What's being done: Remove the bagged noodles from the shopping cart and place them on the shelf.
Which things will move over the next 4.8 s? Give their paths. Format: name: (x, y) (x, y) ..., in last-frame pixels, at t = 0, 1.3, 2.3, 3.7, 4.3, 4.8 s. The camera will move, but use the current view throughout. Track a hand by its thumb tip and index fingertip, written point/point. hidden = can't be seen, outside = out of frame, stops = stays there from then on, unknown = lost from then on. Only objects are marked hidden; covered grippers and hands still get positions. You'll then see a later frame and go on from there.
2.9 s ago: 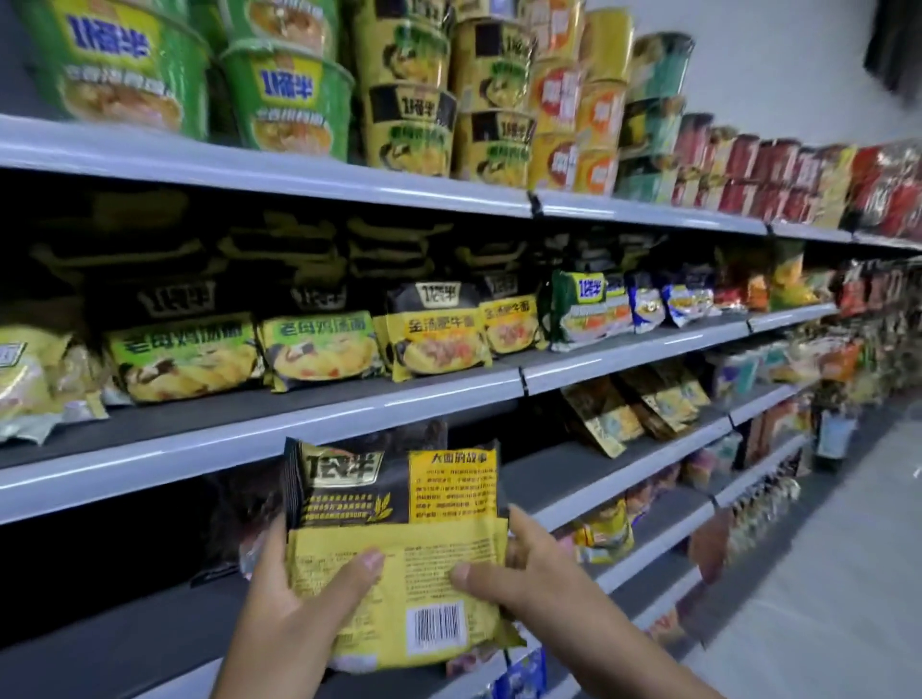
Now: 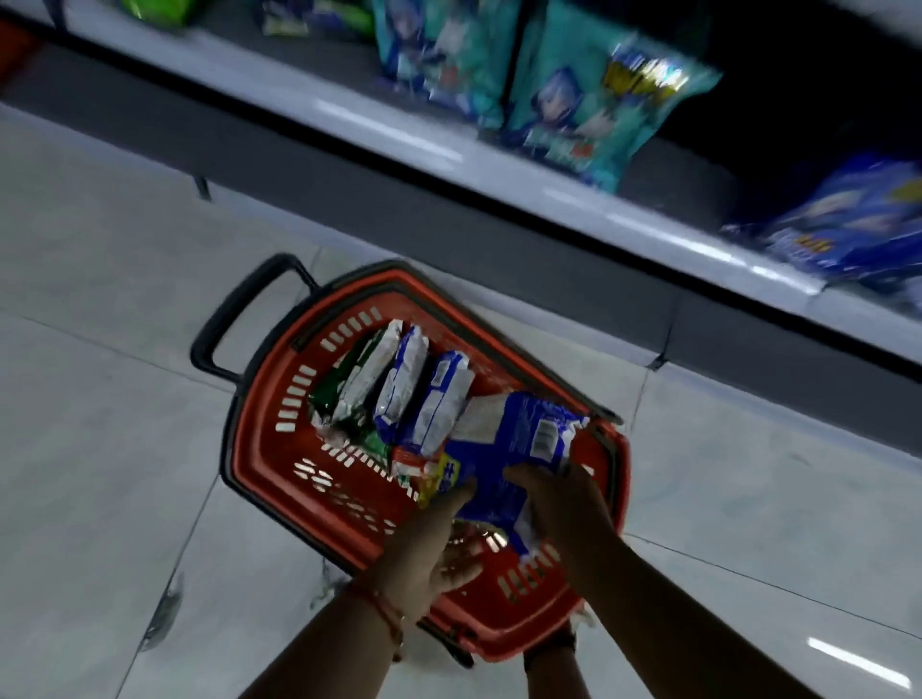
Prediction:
blue noodle packet: (439, 404) hidden hidden (420, 430) (446, 445) (420, 530)
blue noodle packet: (402, 378) (402, 378) (402, 378) (402, 378) (402, 378) (383, 398)

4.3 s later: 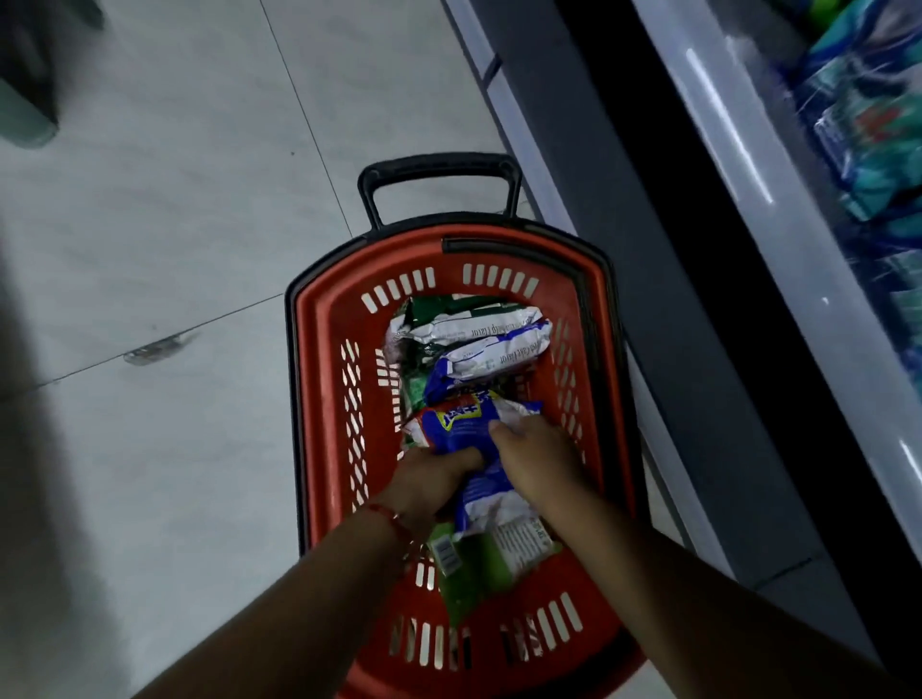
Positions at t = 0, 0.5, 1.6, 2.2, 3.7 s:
blue noodle packet: (478, 458) (392, 512) hidden hidden hidden
blue noodle packet: (490, 360) (463, 362) hidden hidden hidden
left hand: (486, 464)/(483, 466) (382, 530)/(366, 469) unknown
right hand: (490, 418)/(509, 424) (446, 306)/(485, 360) unknown

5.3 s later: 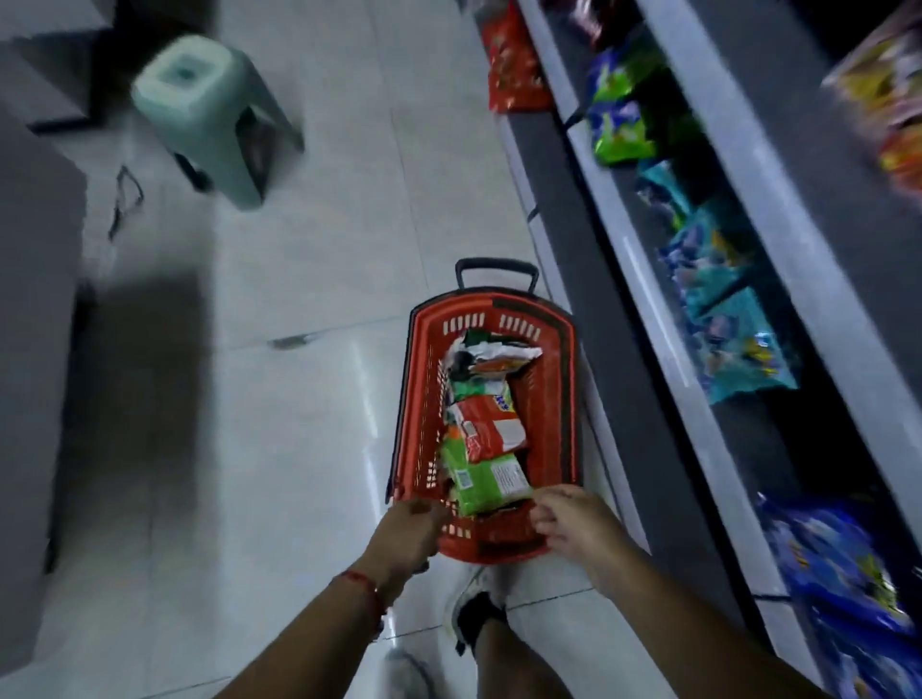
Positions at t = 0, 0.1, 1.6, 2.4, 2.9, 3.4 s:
red noodle packet: (487, 427) (487, 427) (521, 318) hidden hidden hidden
lime green noodle packet: (486, 480) (486, 480) (434, 373) hidden hidden outside
left hand: (450, 509)/(452, 523) (465, 470)/(466, 480) (437, 382)/(431, 348) unknown
right hand: (533, 501)/(525, 504) (524, 466)/(517, 471) (541, 333)/(543, 332) unknown

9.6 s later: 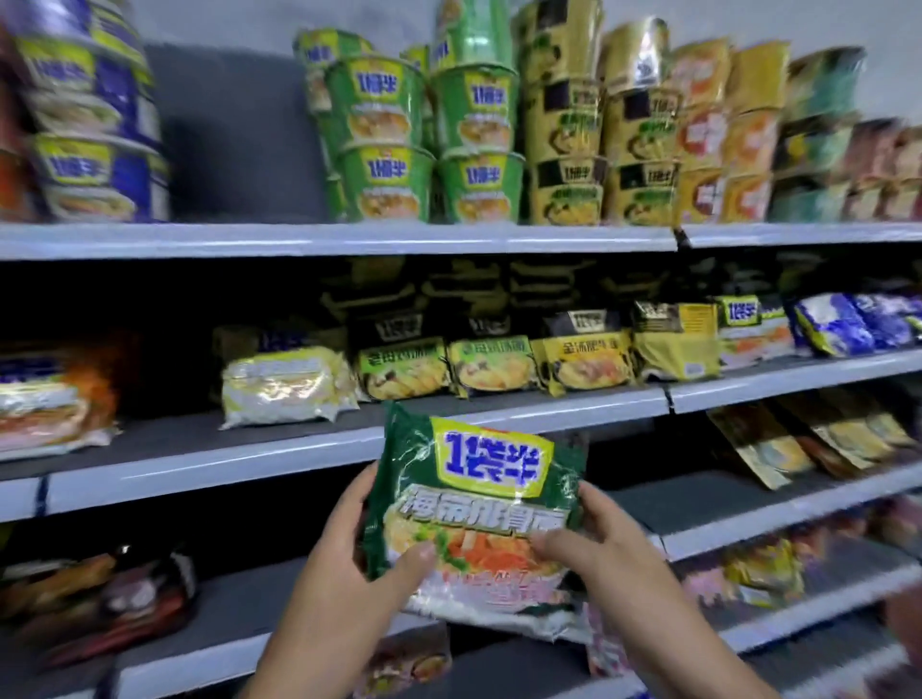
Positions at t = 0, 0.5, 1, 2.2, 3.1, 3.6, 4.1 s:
dark green noodle packet: (478, 519) (567, 501) outside (764, 331) hidden hidden hidden
left hand: (438, 540)/(391, 462) (556, 543)/(520, 450) outside (769, 335)/(731, 297) outside unknown
right hand: (529, 535)/(540, 492) (620, 524)/(616, 470) outside (782, 335)/(776, 317) outside outside outside

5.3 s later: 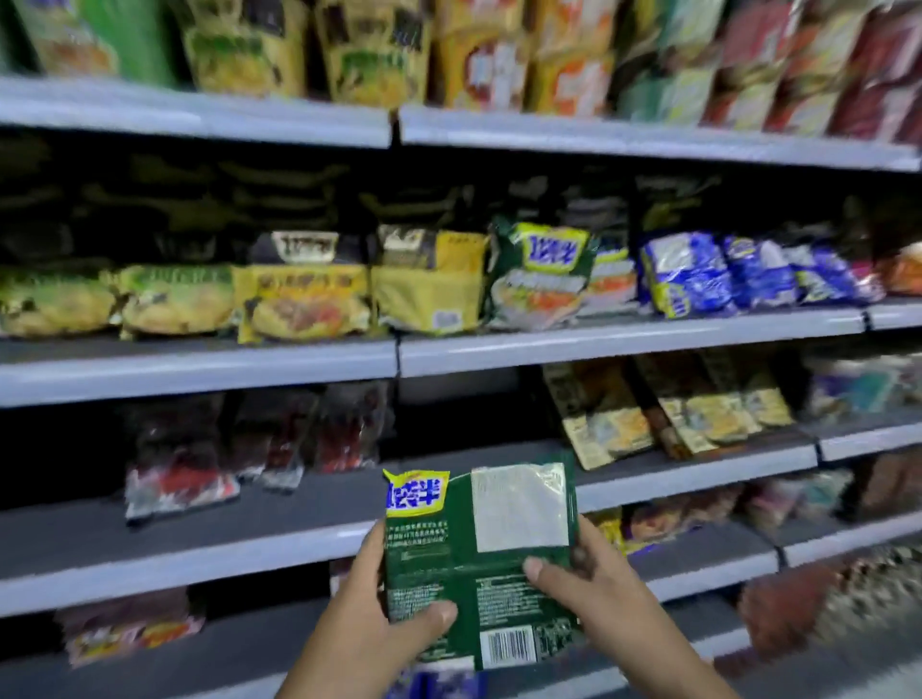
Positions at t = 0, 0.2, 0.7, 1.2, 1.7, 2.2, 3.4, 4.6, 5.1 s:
dark green noodle packet: (480, 562) (630, 522) (742, 398) (676, 258) (633, 274) (659, 261) hidden hidden hidden
left hand: (460, 606)/(414, 503) (619, 555)/(546, 454) (725, 410)/(662, 363) (662, 267)/(628, 217) (625, 294)/(608, 270) (632, 322)/(616, 308) outside outside unknown
right hand: (522, 552)/(536, 502) (666, 525)/(664, 475) (748, 405)/(750, 384) (686, 260)/(695, 249) (645, 272)/(660, 251) (651, 294)/(646, 266) outside outside outside

